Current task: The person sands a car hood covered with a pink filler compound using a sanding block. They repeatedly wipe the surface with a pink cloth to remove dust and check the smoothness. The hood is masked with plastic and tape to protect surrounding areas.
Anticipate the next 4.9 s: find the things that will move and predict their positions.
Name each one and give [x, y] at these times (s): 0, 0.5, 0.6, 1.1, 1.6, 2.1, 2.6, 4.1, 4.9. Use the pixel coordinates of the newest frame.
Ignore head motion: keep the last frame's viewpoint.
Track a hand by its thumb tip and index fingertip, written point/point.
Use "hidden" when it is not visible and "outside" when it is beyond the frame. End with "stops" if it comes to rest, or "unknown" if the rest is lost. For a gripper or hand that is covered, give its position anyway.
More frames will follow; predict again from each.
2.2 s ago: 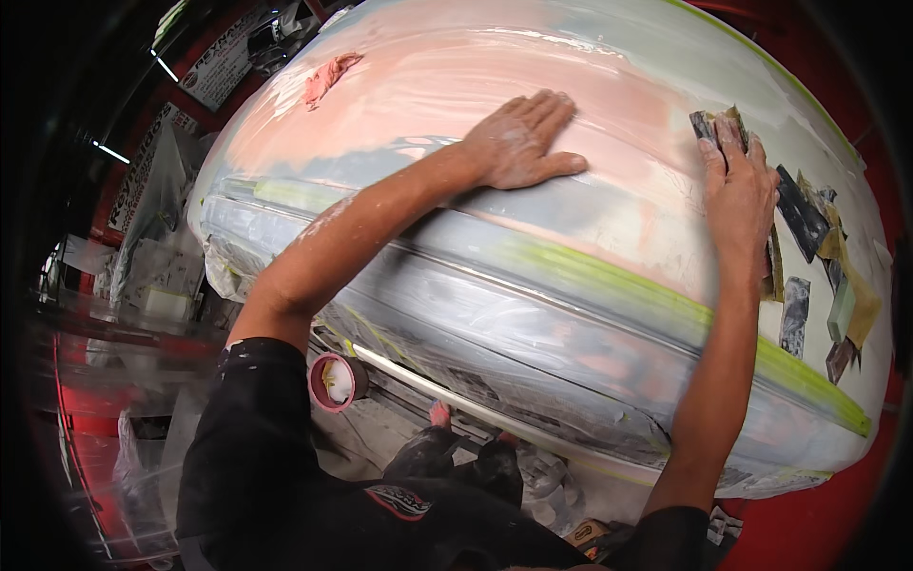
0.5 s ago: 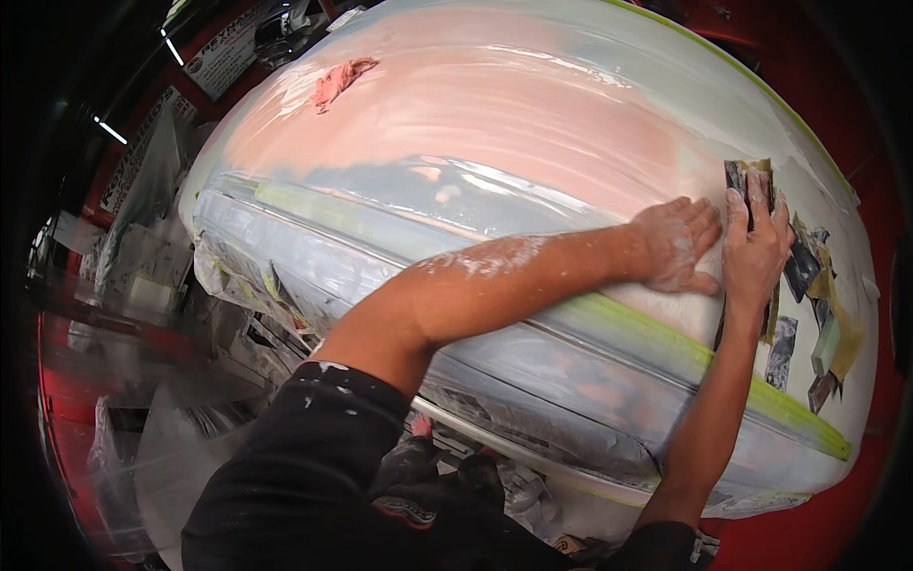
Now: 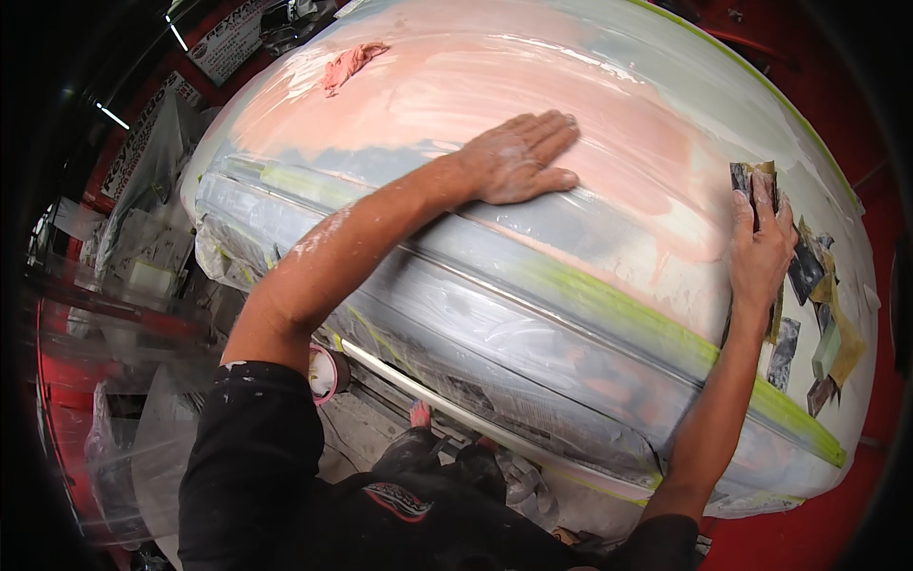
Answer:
sanding block wrapped in sandpaper: [755, 191] [693, 199] [684, 208] [518, 132] [609, 169] [525, 130] [474, 124] [443, 80] [438, 97]
left hand: [574, 180]/[568, 128] [357, 134]/[356, 129] [342, 134]/[345, 135] [355, 147]/[355, 137] [377, 144]/[369, 151] [368, 142]/[365, 148] [359, 144]/[361, 149] [380, 141]/[372, 138] [375, 143]/[368, 144]
right hand: [740, 197]/[756, 175] [687, 218]/[689, 186] [681, 232]/[681, 197] [521, 153]/[512, 128] [616, 196]/[606, 168] [539, 158]/[524, 134] [488, 146]/[473, 124] [441, 91]/[438, 77] [433, 108]/[431, 92]

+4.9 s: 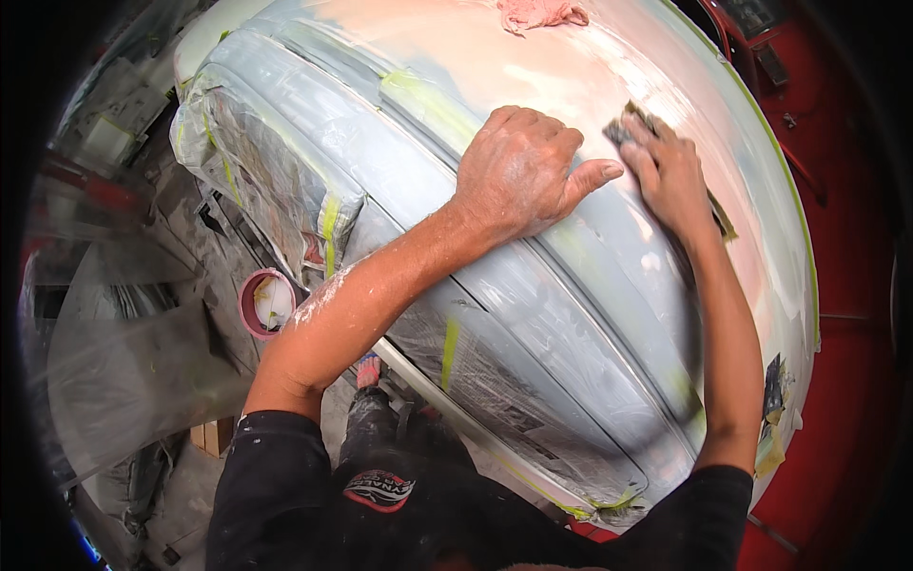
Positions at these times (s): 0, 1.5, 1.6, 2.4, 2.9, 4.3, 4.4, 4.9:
sanding block wrapped in sandpaper: [633, 133] [735, 286] [742, 287] [792, 320] [792, 324] [805, 349] [807, 349] [802, 332]
left hand: [608, 172]/[566, 142] [605, 155]/[585, 93] [611, 152]/[593, 91] [724, 350]/[737, 308] [632, 154]/[620, 103] [551, 116]/[549, 78] [537, 115]/[536, 71] [713, 319]/[718, 252]
right hand: [626, 142]/[624, 118] [731, 291]/[740, 273] [735, 292]/[745, 276] [782, 314]/[798, 306] [783, 318]/[798, 309] [799, 343]/[813, 338] [799, 341]/[814, 337] [788, 327]/[807, 317]

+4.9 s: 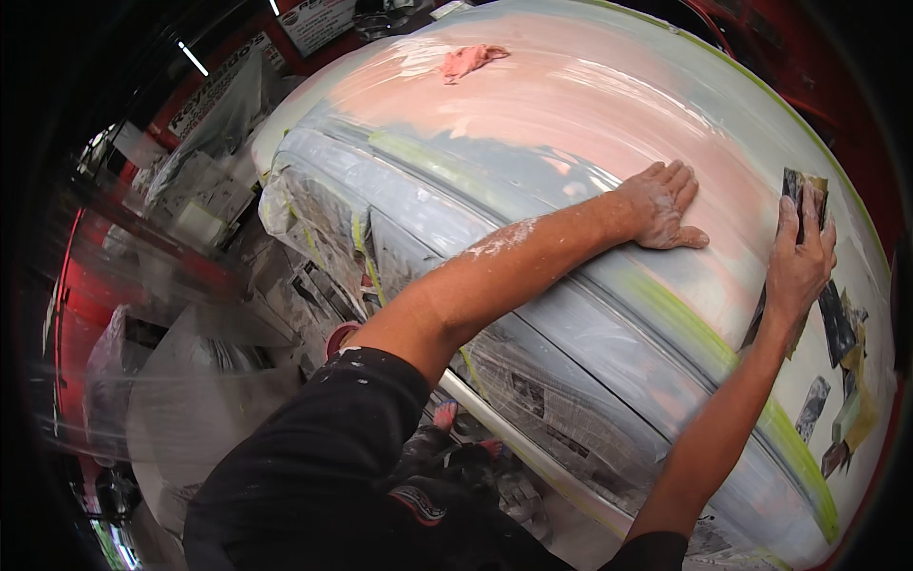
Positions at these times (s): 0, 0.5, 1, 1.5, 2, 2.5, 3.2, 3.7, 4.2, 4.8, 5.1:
sanding block wrapped in sandpaper: [803, 201] [745, 194] [723, 209] [710, 197] [504, 96] [609, 118] [713, 172] [732, 169] [749, 182] [717, 174] [719, 173]
pink cloth: [469, 60] [469, 60] [469, 60] [469, 60] [469, 60] [469, 60] [475, 63] [594, 110] [639, 165] [531, 87] [648, 148]
left hand: [701, 241]/[687, 181] [483, 126]/[463, 108] [469, 120]/[469, 109] [487, 118]/[476, 122] [477, 115]/[477, 117] [472, 114]/[469, 107] [471, 93]/[463, 59] [594, 129]/[589, 113] [617, 172]/[615, 155] [538, 101]/[543, 80] [650, 168]/[658, 154]
right hand: [784, 204]/[799, 182] [736, 206]/[745, 179] [718, 226]/[725, 200] [700, 207]/[706, 183] [489, 115]/[497, 95] [594, 132]/[601, 113] [700, 183]/[710, 164] [723, 177]/[735, 160] [740, 188]/[749, 168] [712, 186]/[722, 169] [717, 190]/[727, 173]

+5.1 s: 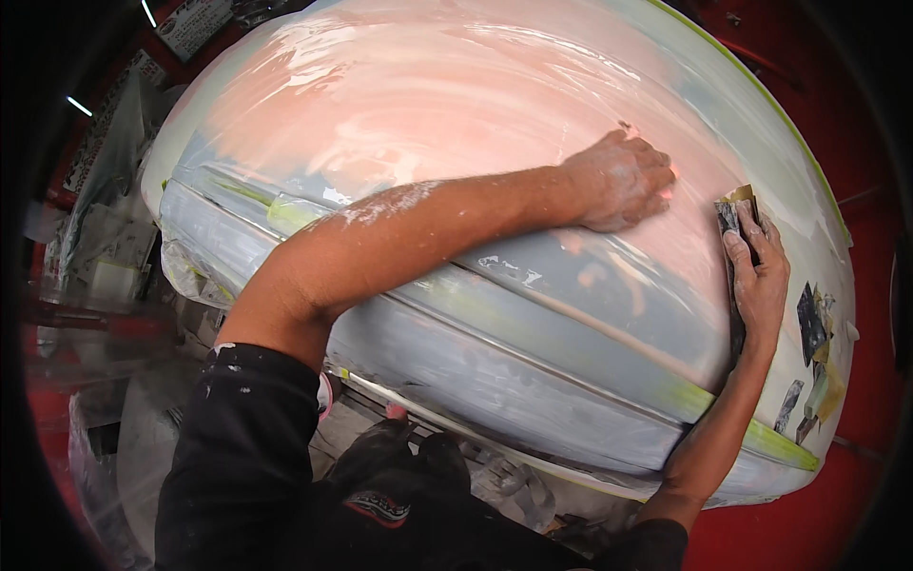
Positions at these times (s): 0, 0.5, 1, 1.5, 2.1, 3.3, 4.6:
sanding block wrapped in sandpaper: [738, 216] [732, 216] [701, 185] [701, 200] [620, 140] [555, 104] [551, 105]
pink cloth: [660, 178] [554, 114] [513, 75] [490, 66] hidden hidden hidden
left hand: [663, 206]/[667, 182] [558, 130]/[544, 112] [517, 66]/[491, 63] [500, 68]/[474, 60] [469, 43]/[454, 48] [514, 28]/[490, 35] [437, 20]/[419, 30]
right hand: [736, 239]/[744, 213] [726, 241]/[732, 211] [704, 223]/[700, 187] [704, 234]/[696, 201] [641, 178]/[626, 147] [567, 128]/[549, 104] [575, 132]/[559, 110]

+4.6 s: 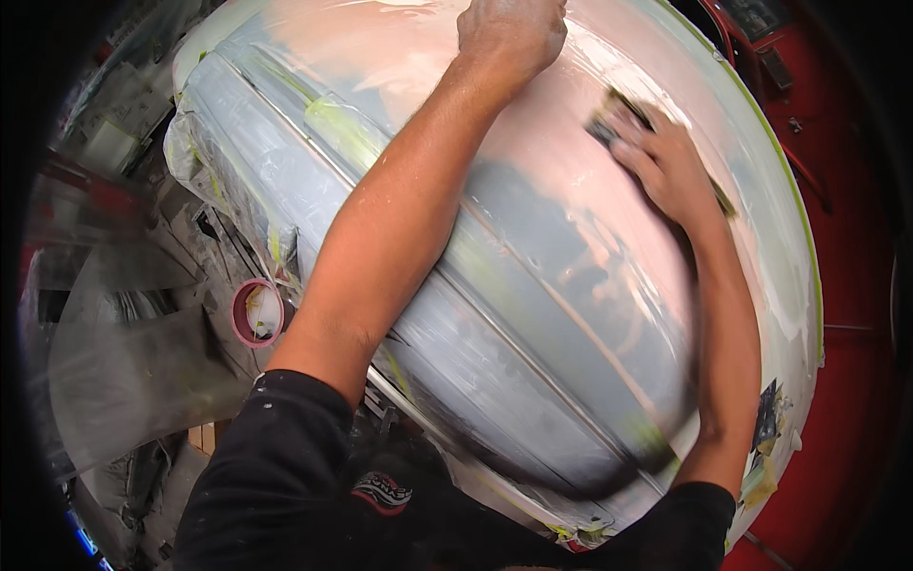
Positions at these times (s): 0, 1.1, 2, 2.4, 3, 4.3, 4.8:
sanding block wrapped in sandpaper: [618, 123] [613, 116] [590, 73] [597, 83] [628, 79] [617, 80] [635, 102]
left hand: [553, 1]/[530, 2] [559, 24]/[542, 22] [568, 10]/[550, 11] outside [587, 6]/[564, 1] [572, 29]/[553, 27] [591, 39]/[573, 39]
right hand: [630, 156]/[622, 131] [622, 145]/[614, 120] [583, 101]/[576, 82] [590, 113]/[582, 93] [567, 91]/[562, 72] [616, 105]/[615, 89] [640, 129]/[635, 103]

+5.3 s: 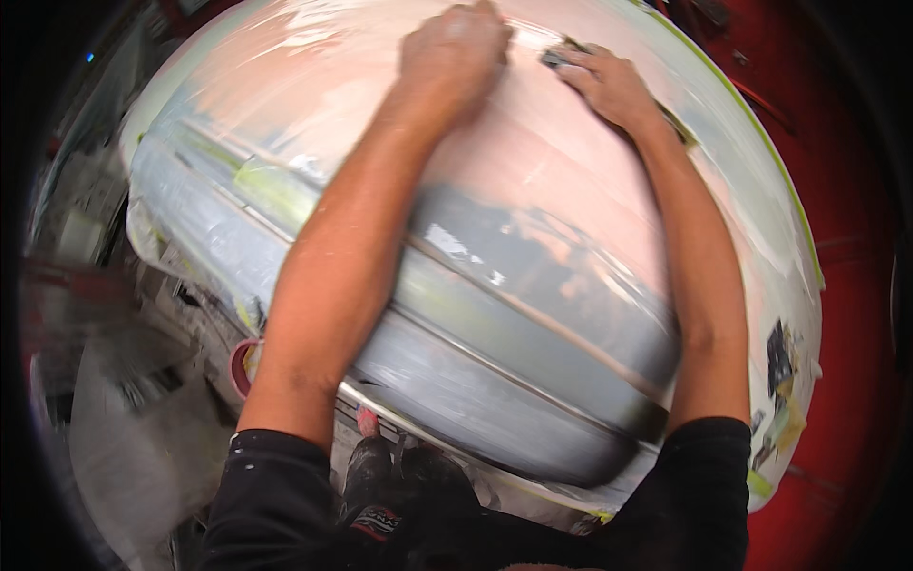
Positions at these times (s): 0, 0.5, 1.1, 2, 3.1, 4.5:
sanding block wrapped in sandpaper: [568, 60] [676, 181] [677, 169] [542, 57] [485, 69] [539, 52]
left hand: [489, 36]/[469, 36] [510, 36]/[485, 30] [515, 41]/[491, 34] [471, 60]/[460, 53] [348, 42]/[336, 46] [373, 34]/[366, 39]
right hand: [554, 73]/[555, 53] [666, 204]/[661, 174] [671, 187]/[667, 158] [548, 77]/[539, 60] [499, 95]/[481, 71] [531, 63]/[552, 46]

